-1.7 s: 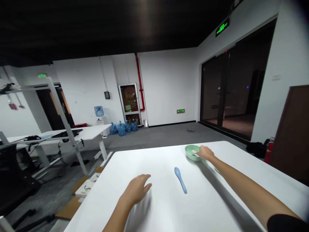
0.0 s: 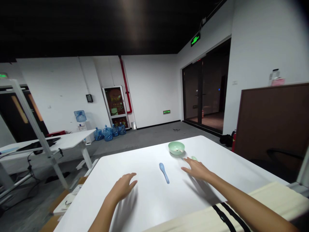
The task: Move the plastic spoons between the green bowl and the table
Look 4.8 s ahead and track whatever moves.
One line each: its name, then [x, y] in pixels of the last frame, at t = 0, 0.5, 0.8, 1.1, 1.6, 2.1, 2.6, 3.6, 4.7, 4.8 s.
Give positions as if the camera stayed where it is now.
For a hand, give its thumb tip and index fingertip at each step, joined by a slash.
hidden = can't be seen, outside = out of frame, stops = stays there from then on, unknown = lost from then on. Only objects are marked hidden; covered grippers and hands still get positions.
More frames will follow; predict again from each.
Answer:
cream plastic spoon: [179, 150] [179, 150] [177, 147] [178, 146] [180, 143] [199, 154] [201, 160] stops
green plastic spoon: [195, 159] [195, 159] [195, 159] [195, 159] [195, 159] [195, 159] [195, 159] [197, 161] [184, 168] [184, 168]
right hand: [183, 168]/[184, 158] [181, 153]/[183, 152] [178, 147]/[180, 147] [175, 150]/[179, 147] [184, 147]/[187, 149] [203, 158]/[206, 159] [207, 164]/[207, 163] [202, 167]/[199, 161] [183, 167]/[187, 166] [181, 162]/[186, 162]

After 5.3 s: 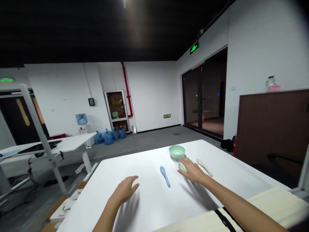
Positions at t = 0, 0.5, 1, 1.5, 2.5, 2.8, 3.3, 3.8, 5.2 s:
cream plastic spoon: [204, 166] [202, 164] [201, 162] [198, 159] [175, 152] [176, 153] [179, 154] [179, 154] [168, 153]
right hand: [179, 171]/[180, 159] [184, 161]/[184, 158] [202, 166]/[206, 165] [203, 165]/[205, 164] [175, 153]/[180, 151] [178, 150]/[182, 151] [188, 161]/[191, 154] [188, 164]/[191, 159] [171, 158]/[174, 161]

